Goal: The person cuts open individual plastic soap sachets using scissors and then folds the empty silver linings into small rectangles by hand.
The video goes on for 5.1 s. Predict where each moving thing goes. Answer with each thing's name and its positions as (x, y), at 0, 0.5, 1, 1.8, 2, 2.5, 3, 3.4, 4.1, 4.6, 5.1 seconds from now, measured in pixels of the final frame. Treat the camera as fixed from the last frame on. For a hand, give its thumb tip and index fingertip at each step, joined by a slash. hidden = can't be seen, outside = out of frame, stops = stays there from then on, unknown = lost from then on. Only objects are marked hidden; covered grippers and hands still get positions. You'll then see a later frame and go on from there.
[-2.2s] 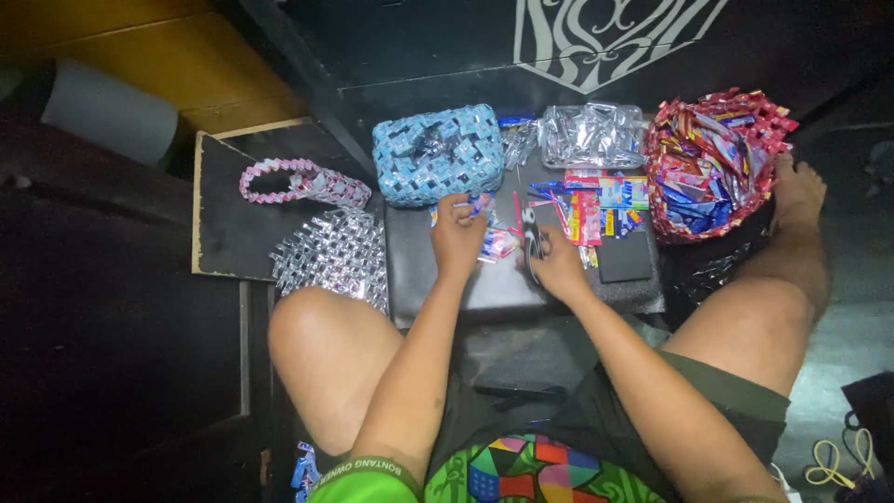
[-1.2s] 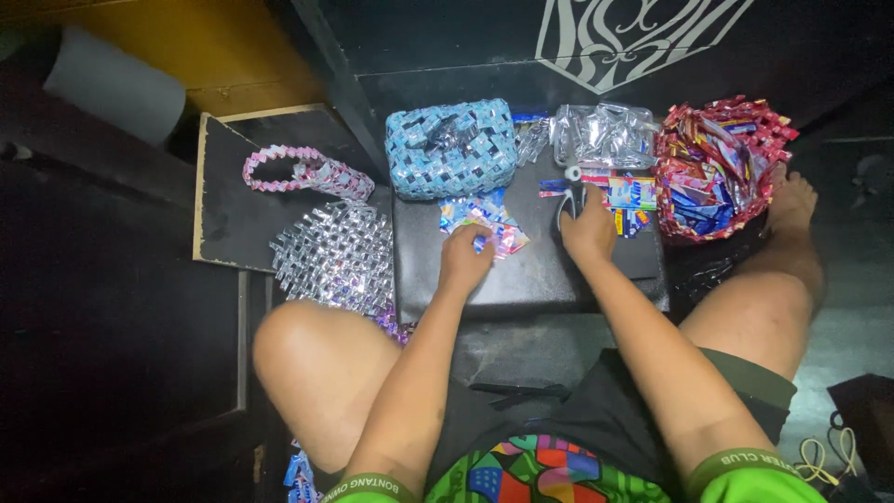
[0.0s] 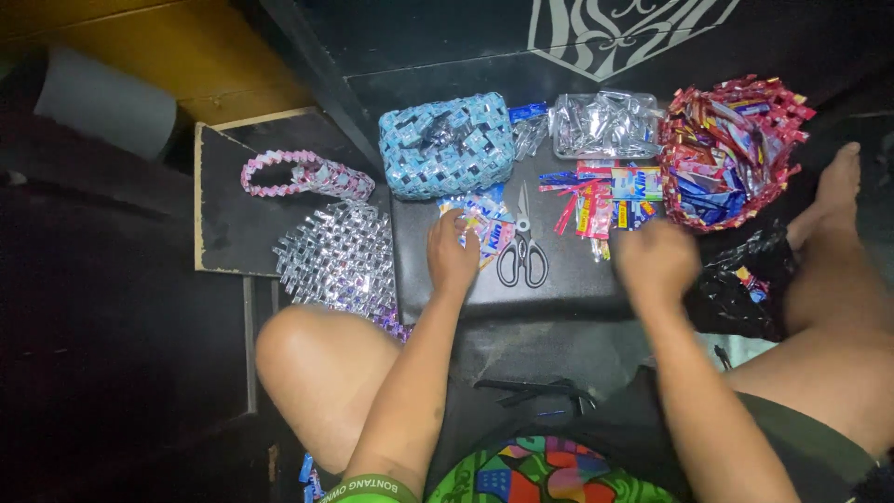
flat black square: (639, 247) (639, 247) (639, 247) (639, 247) (639, 247) (632, 238) (448, 262) (435, 260) stops
black plastic bag of scraps: (740, 286) (733, 282) (635, 335) (609, 328) (607, 339) (608, 331) (622, 331) (590, 334) (590, 342) (597, 354) (595, 338)
bunch of colourful sachet offcuts: (605, 197) (605, 197) (605, 197) (605, 197) (605, 197) (605, 197) (605, 197) (597, 188) (593, 229) (581, 293) (584, 325)
left hand: (470, 233)/(462, 212) (478, 230)/(475, 210) (541, 316)/(534, 315) (542, 319)/(543, 313) (543, 331)/(555, 310) (546, 334)/(551, 331) (539, 345)/(553, 333) (534, 349)/(559, 332) (543, 354)/(564, 326) (546, 352)/(562, 325) (536, 348)/(547, 335)
right hand: (637, 238)/(641, 235) (672, 309)/(677, 311) (558, 325)/(561, 323) (662, 321)/(661, 313) (640, 327)/(646, 324) (614, 255)/(666, 225) (456, 290)/(451, 244) (562, 205)/(616, 175) (568, 245)/(594, 217) (580, 309)/(593, 290) (569, 259)/(571, 243)

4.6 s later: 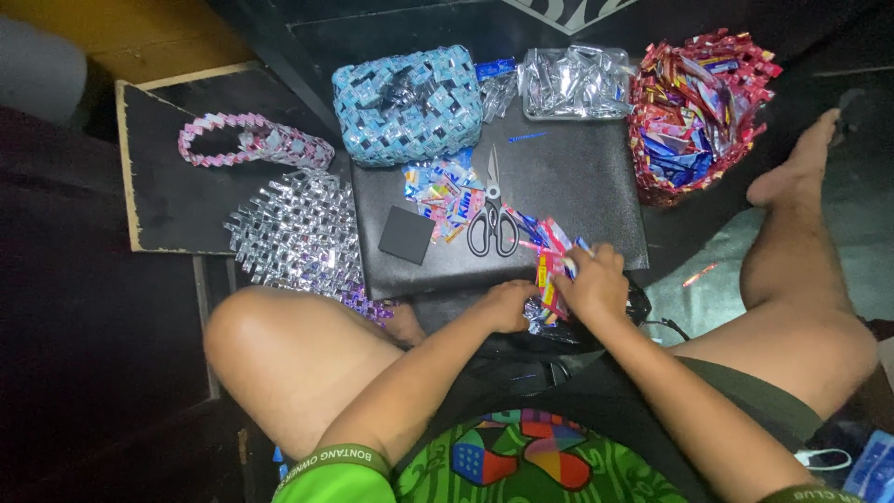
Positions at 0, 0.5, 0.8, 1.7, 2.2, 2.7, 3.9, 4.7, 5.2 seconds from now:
flat black square: (407, 235) (407, 235) (407, 235) (407, 235) (407, 235) (407, 235) (407, 235) (472, 180) (574, 150)
black plastic bag of scraps: (573, 324) (564, 309) (571, 309) (577, 312) (575, 305) (584, 304) (706, 261) (712, 223) (712, 223)
bunch of colourful sachet offcuts: (557, 261) (556, 295) (545, 304) (564, 301) (560, 298) (570, 299) hidden hidden hidden
thin blue wrapper strip: (525, 137) (525, 137) (525, 137) (518, 138) (584, 237) hidden hidden hidden hidden
left hand: (524, 322)/(539, 294) (514, 318)/(525, 304) (513, 319)/(525, 301) (522, 330)/(525, 314) (516, 318)/(525, 303) (517, 318)/(525, 304) (596, 302)/(612, 283) (496, 203)/(443, 164) (494, 234)/(455, 200)
right hand: (557, 277)/(570, 257) (545, 226)/(547, 210) (515, 248)/(519, 224) (537, 168)/(517, 138) (583, 266)/(571, 253) (618, 271)/(639, 269) (759, 183)/(754, 165) (527, 184)/(528, 170) (575, 152)/(604, 129)

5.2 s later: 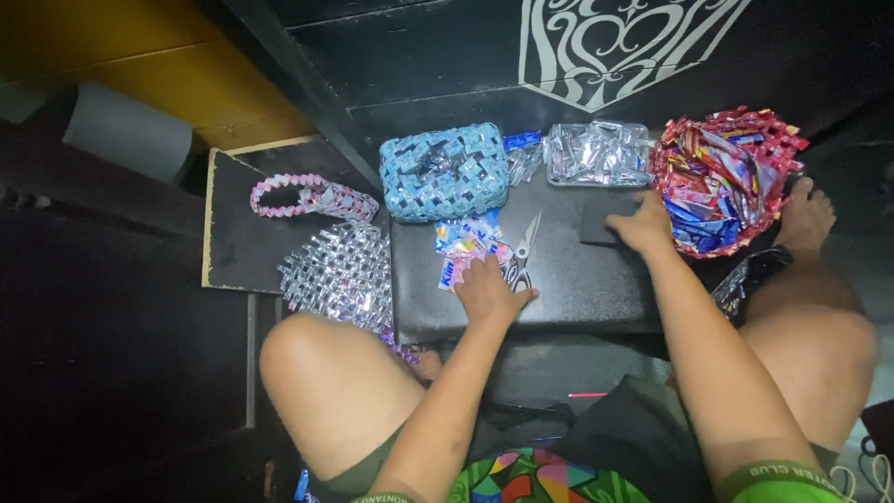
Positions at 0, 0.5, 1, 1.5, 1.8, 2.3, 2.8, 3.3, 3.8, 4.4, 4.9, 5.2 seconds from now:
black and grey scissors: (521, 260) (521, 260) (526, 260) (554, 272) (605, 276) (619, 265) (712, 268) stops
pink and silver sachet piece: (487, 254) (487, 254) (487, 254) (487, 254) (487, 254) (503, 257) (501, 253) (543, 247) (557, 259) (564, 247) (576, 248) (574, 258)
left hand: (529, 296)/(493, 263) (531, 307)/(500, 275) (530, 311)/(505, 278) (500, 280)/(494, 262) (500, 276)/(492, 262) (510, 275)/(492, 267) (505, 273)/(495, 269) (544, 247)/(525, 259) (556, 244)/(538, 271) (561, 250)/(542, 249) (580, 273)/(562, 267) (572, 273)/(559, 274)
right hand: (607, 223)/(635, 203) (554, 248)/(573, 242) (519, 275)/(541, 271) (555, 275)/(572, 263) (604, 285)/(617, 280) (608, 261)/(608, 260) (575, 262)/(581, 251) (584, 251)/(567, 221) (574, 266)/(567, 241) (577, 239)/(570, 234) (589, 240)/(587, 232) (590, 257)/(579, 214)

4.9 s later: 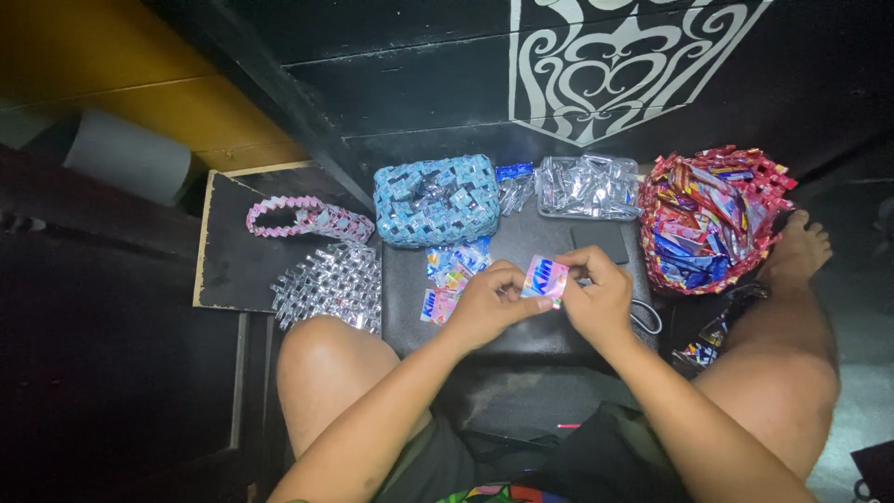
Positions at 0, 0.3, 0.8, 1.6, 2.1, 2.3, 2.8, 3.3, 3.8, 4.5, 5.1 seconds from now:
pink and silver sachet piece: (545, 281) (541, 290) (538, 289) (529, 285) (520, 264) (524, 263) (527, 274) (522, 273) (538, 286) (536, 283) (521, 284)
left hand: (548, 306)/(532, 299) (539, 306)/(527, 306) (541, 322)/(531, 309) (538, 305)/(523, 287) (505, 282)/(506, 256) (508, 275)/(513, 252) (514, 273)/(520, 269) (510, 273)/(514, 274) (528, 281)/(528, 281) (521, 277)/(530, 281) (513, 269)/(513, 258)
right hand: (561, 272)/(558, 265) (559, 290)/(550, 247) (555, 286)/(545, 258) (547, 285)/(537, 270) (536, 269)/(526, 283) (542, 268)/(528, 280) (544, 268)/(535, 276) (534, 272)/(531, 262) (547, 278)/(546, 274) (544, 265)/(549, 253) (534, 281)/(531, 280)

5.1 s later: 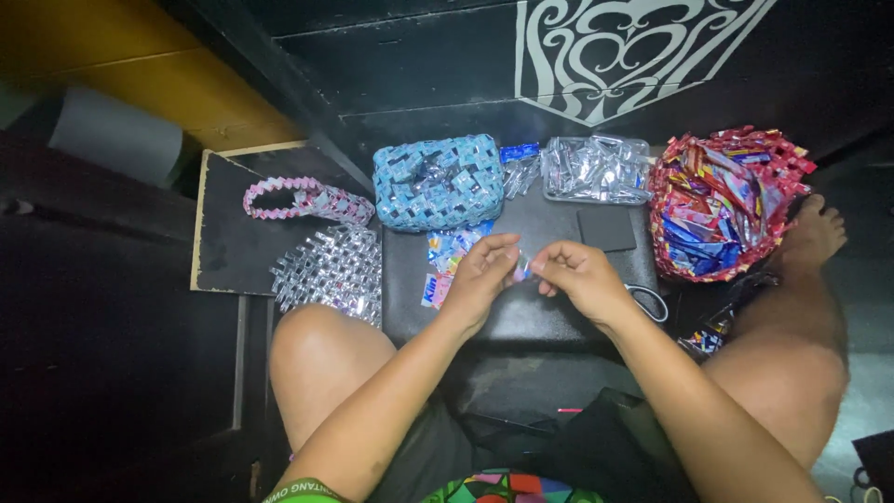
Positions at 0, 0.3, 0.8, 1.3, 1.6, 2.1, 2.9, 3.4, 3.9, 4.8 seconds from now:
pink and silver sachet piece: (524, 268) (533, 263) (528, 265) (526, 262) (546, 282) (545, 274) (530, 295) (530, 291) (526, 256) (526, 246)
left hand: (516, 253)/(516, 242) (529, 263)/(524, 249) (519, 255)/(516, 248) (517, 255)/(510, 250) (526, 266)/(511, 263) (533, 268)/(535, 267) (530, 276)/(524, 301) (524, 275)/(516, 295) (505, 250)/(505, 252) (514, 254)/(512, 258)
right hand: (537, 266)/(534, 265) (544, 253)/(542, 253) (540, 256)/(544, 238) (542, 262)/(542, 235) (563, 270)/(551, 254) (556, 269)/(551, 248) (541, 281)/(535, 284) (550, 279)/(543, 253) (548, 265)/(557, 233) (543, 262)/(547, 236)

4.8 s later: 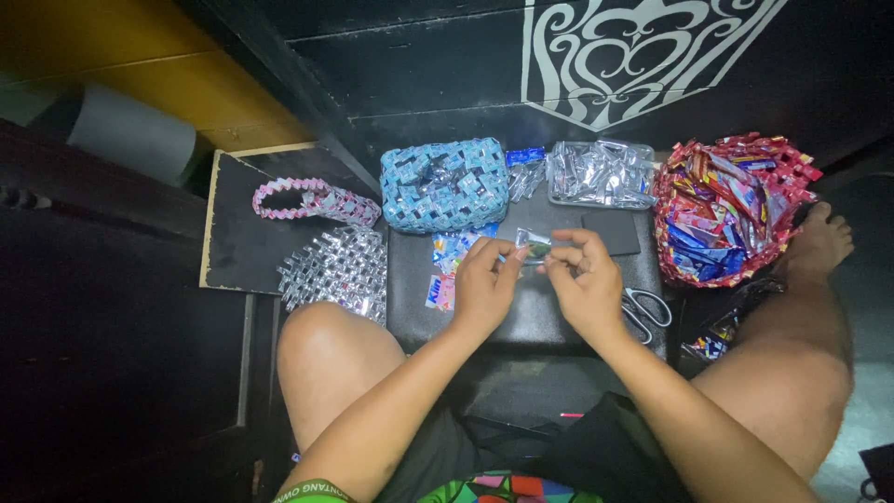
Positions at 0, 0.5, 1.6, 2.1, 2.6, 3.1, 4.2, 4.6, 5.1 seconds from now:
pink and silver sachet piece: (532, 247) (539, 253) (530, 263) (545, 260) (541, 267) (538, 257) (548, 267) (539, 273) (546, 269)
left hand: (520, 255)/(518, 259) (542, 271)/(529, 268) (515, 259)/(517, 271) (540, 276)/(530, 283) (541, 276)/(532, 271) (535, 270)/(525, 259) (542, 277)/(535, 269) (537, 270)/(527, 251) (528, 268)/(533, 253)
right hand: (549, 264)/(554, 237) (556, 267)/(565, 238) (556, 268)/(557, 222) (564, 264)/(573, 236) (555, 267)/(558, 246) (550, 269)/(561, 259) (577, 242)/(567, 252) (553, 276)/(556, 259) (557, 265)/(553, 261)

